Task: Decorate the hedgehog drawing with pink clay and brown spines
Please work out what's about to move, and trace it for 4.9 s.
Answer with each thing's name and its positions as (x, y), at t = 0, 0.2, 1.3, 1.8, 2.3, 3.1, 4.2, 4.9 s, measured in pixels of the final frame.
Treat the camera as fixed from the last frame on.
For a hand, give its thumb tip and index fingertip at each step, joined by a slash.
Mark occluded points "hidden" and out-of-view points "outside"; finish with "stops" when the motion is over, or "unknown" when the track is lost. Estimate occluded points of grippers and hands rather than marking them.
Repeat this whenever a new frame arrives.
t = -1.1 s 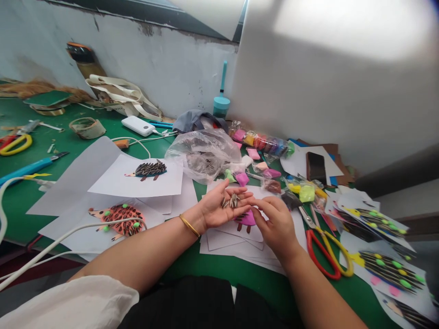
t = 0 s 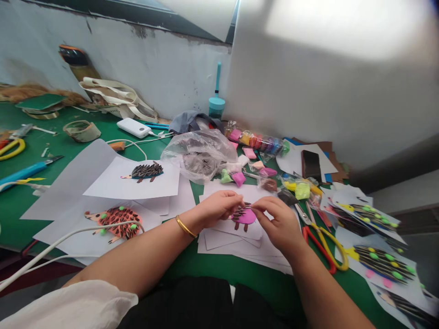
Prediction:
handful of sunflower seeds: hidden hidden (222, 192) (231, 210) hidden hidden (225, 200) hidden
single sunflower seed: (247, 205) (247, 215) (242, 216) hidden hidden hidden hidden hidden
single sunflower seed: hidden hidden hidden (235, 204) (250, 209) (244, 219) hidden hidden
left hand: (245, 196)/(240, 205) (232, 184)/(232, 189) (228, 182)/(230, 187) (228, 183)/(250, 195) (253, 204)/(246, 212) (238, 186)/(234, 193) (226, 180)/(240, 189) (254, 206)/(252, 212)
right hand: (255, 209)/(250, 210) (254, 214)/(251, 215) (246, 217)/(245, 218) (245, 213)/(239, 205) (253, 210)/(247, 204) (249, 220)/(246, 221) (250, 217)/(248, 216) (258, 208)/(255, 210)

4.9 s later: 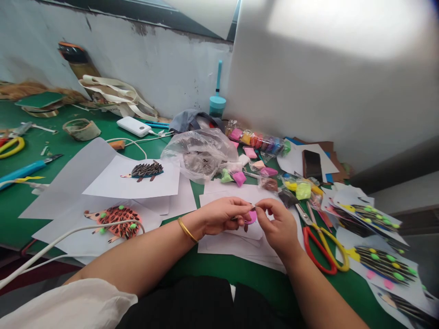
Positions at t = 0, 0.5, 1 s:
left hand: (254, 206)/(252, 211) (245, 194)/(242, 203) (233, 183)/(234, 188)

